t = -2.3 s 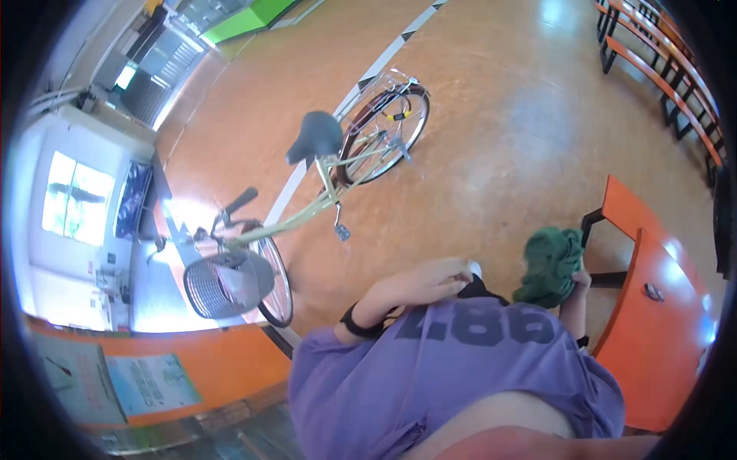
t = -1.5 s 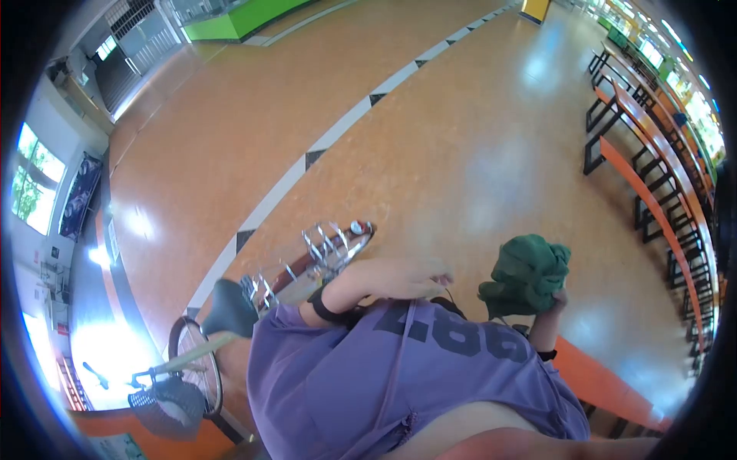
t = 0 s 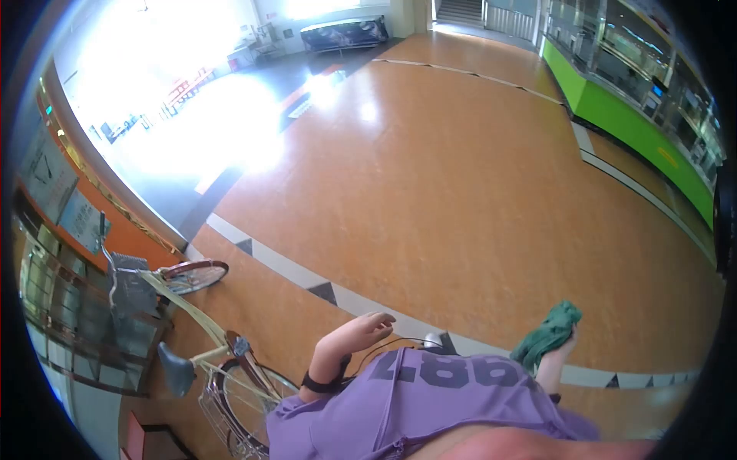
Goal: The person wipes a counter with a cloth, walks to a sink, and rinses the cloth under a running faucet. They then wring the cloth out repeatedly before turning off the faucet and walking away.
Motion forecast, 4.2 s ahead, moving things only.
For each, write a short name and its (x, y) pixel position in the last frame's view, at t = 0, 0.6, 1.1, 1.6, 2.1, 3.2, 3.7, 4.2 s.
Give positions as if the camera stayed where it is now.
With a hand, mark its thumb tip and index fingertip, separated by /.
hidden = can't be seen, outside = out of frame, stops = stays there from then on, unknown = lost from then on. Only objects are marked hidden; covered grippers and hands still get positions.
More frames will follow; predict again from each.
green cloth: (549, 333) (406, 150) (397, 100) (324, 76) (307, 65) (274, 54) (265, 48) (261, 59)
left hand: (390, 330)/(392, 321) (345, 152)/(344, 157) (325, 100)/(324, 105) (288, 85)/(284, 86) (267, 75)/(264, 73) (248, 51)/(254, 51) (246, 47)/(250, 43) (243, 59)/(243, 58)
right hand: (577, 318)/(568, 304) (421, 129)/(409, 133) (406, 89)/(400, 91) (328, 68)/(324, 73) (311, 58)/(308, 60) (276, 50)/(276, 52) (266, 46)/(267, 47) (261, 58)/(262, 58)

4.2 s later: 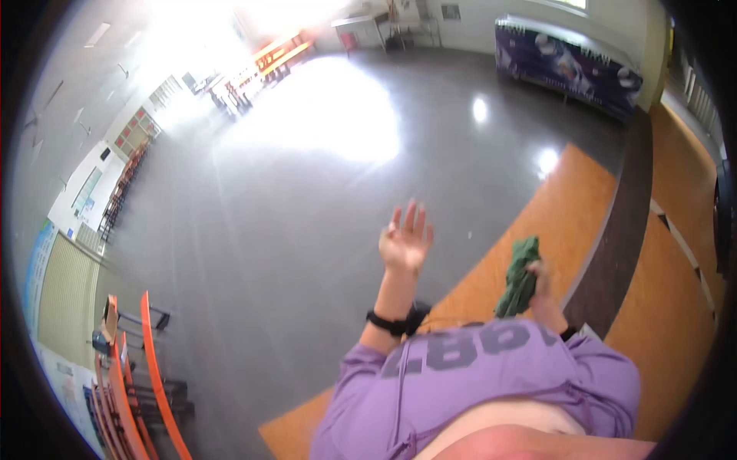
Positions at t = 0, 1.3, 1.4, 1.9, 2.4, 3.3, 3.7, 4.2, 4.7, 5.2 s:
green cloth: (521, 275) (413, 72) (420, 71) (410, 41) (394, 28) (371, 19) (371, 16) (357, 13) (351, 10) (350, 8)
left hand: (397, 225)/(400, 208) (409, 61)/(417, 69) (417, 60)/(424, 70) (406, 38)/(410, 44) (392, 26)/(396, 30) (371, 20)/(371, 18) (367, 20)/(368, 17) (358, 16)/(358, 14) (352, 13)/(351, 11) (349, 9)/(350, 9)
right hand: (529, 269)/(523, 251) (418, 65)/(422, 65) (425, 65)/(430, 66) (412, 38)/(415, 38) (396, 25)/(398, 24) (372, 16)/(373, 16) (372, 14)/(374, 13) (358, 11)/(357, 11) (351, 9)/(352, 8) (351, 5)/(352, 4)

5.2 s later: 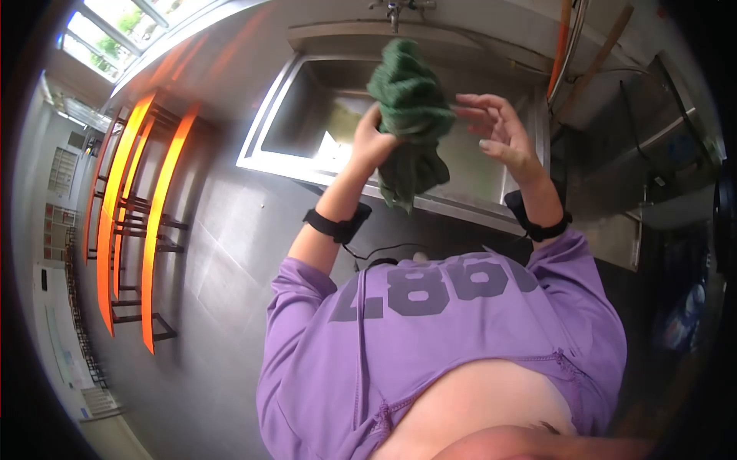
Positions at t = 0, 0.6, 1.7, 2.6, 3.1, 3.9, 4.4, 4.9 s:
green cloth: (409, 115) (347, 59) (392, 76) (399, 66) (404, 69) stops
metal faucet handle with blue cap: (395, 3) hidden (407, 14) (417, 23) stops
left hand: (412, 129)/(402, 105) (356, 56)/(359, 46) (399, 65)/(405, 75) (404, 67)/(392, 57) (404, 67)/(394, 54) (398, 54)/(395, 59) (391, 48)/(394, 57) (396, 50)/(397, 53)
right hand: (484, 145)/(474, 99) (462, 17)/outside (396, 20)/(394, 18) (408, 57)/(408, 57) (411, 50)/(412, 54) (403, 56)/(408, 59) (400, 63)/(417, 52) (413, 61)/(411, 63)

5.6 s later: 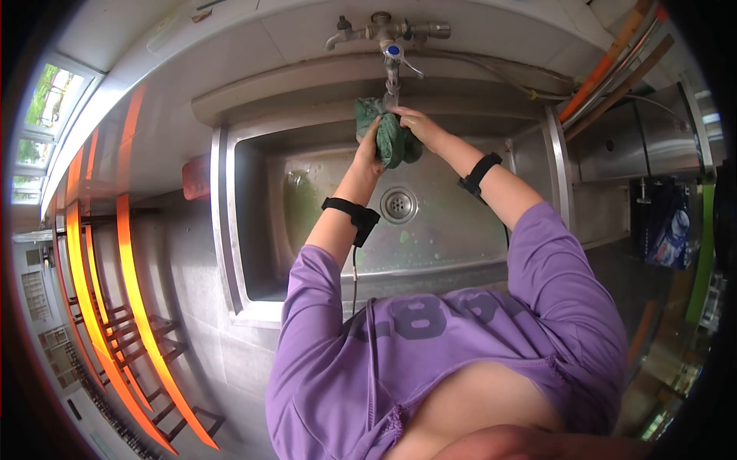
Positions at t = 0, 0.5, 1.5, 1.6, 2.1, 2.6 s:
green cloth: (389, 133) (385, 128) (370, 179) (374, 188) (393, 200) (422, 199)
left hand: (376, 118)/(392, 118) (372, 114)/(386, 108) (348, 170)/(365, 170) (354, 189)/(372, 182) (385, 227)/(391, 169) (394, 222)/(382, 156)
right hand: (397, 119)/(385, 110) (419, 79)/(401, 52) (423, 191)/(418, 134) (412, 204)/(416, 141) (441, 198)/(427, 169) (487, 158)/(475, 139)

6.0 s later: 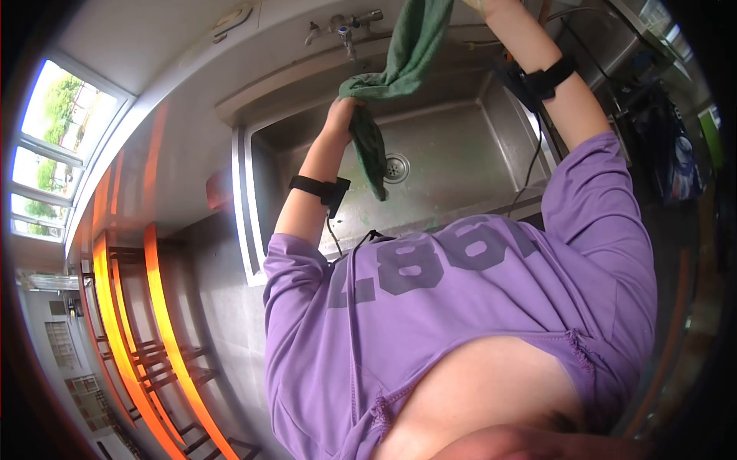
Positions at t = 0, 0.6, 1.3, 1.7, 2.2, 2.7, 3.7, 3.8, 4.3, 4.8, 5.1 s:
green cloth: (389, 78) (378, 106) (396, 116) (382, 116) (391, 118) (395, 133) (386, 117) (391, 122) (408, 119) (390, 127) (388, 124)
left hand: (361, 100)/(361, 91) (368, 81)/(365, 57) (368, 159)/(351, 136) (394, 156)/(374, 106) (382, 137)/(368, 117) (378, 125)/(389, 118) (371, 130)/(367, 108) (370, 125)/(372, 103) (392, 130)/(393, 107) (384, 147)/(394, 134) (388, 143)/(392, 126)
right hand: outside (375, 153)/(368, 120) (402, 87)/(401, 76) (392, 91)/(378, 89) (414, 117)/(402, 102) (410, 128)/(397, 141) (409, 120)/(408, 91) (415, 110)/(417, 107) (408, 102)/(399, 105) (388, 110)/(389, 98) (386, 110)/(386, 94)

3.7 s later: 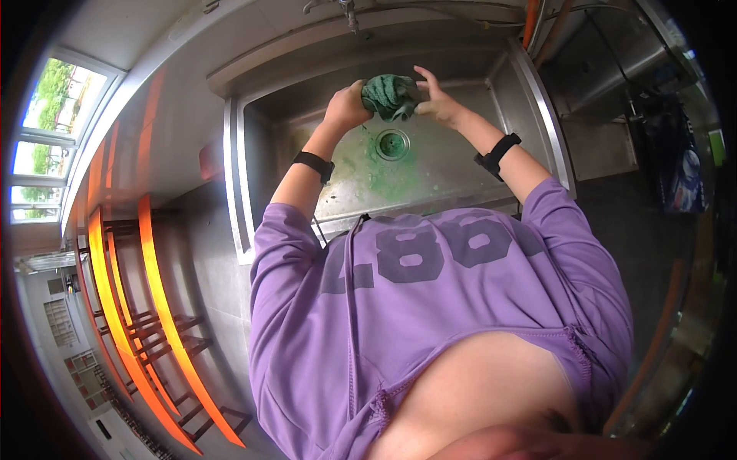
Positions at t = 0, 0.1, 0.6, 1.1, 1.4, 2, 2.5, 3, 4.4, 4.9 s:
green cloth: (389, 97) (395, 102) (414, 101) (393, 108) (391, 105) (397, 87) (399, 96) (395, 95) (395, 111) (389, 110)
left hand: (372, 110)/(369, 85) (371, 104)/(374, 81) (395, 112)/(398, 87) (385, 129)/(397, 115) (389, 126)/(395, 107) (380, 102)/(381, 67) (386, 117)/(385, 64) (379, 115)/(380, 75) (376, 118)/(387, 101) (369, 123)/(378, 97)
right hand: (414, 102)/(416, 70) (422, 92)/(424, 87) (415, 82)/(405, 84) (392, 90)/(394, 77) (390, 90)/(390, 72) (405, 62)/(392, 75) (411, 79)/(396, 83) (412, 86)/(396, 79) (403, 131)/(406, 98) (403, 131)/(397, 91)

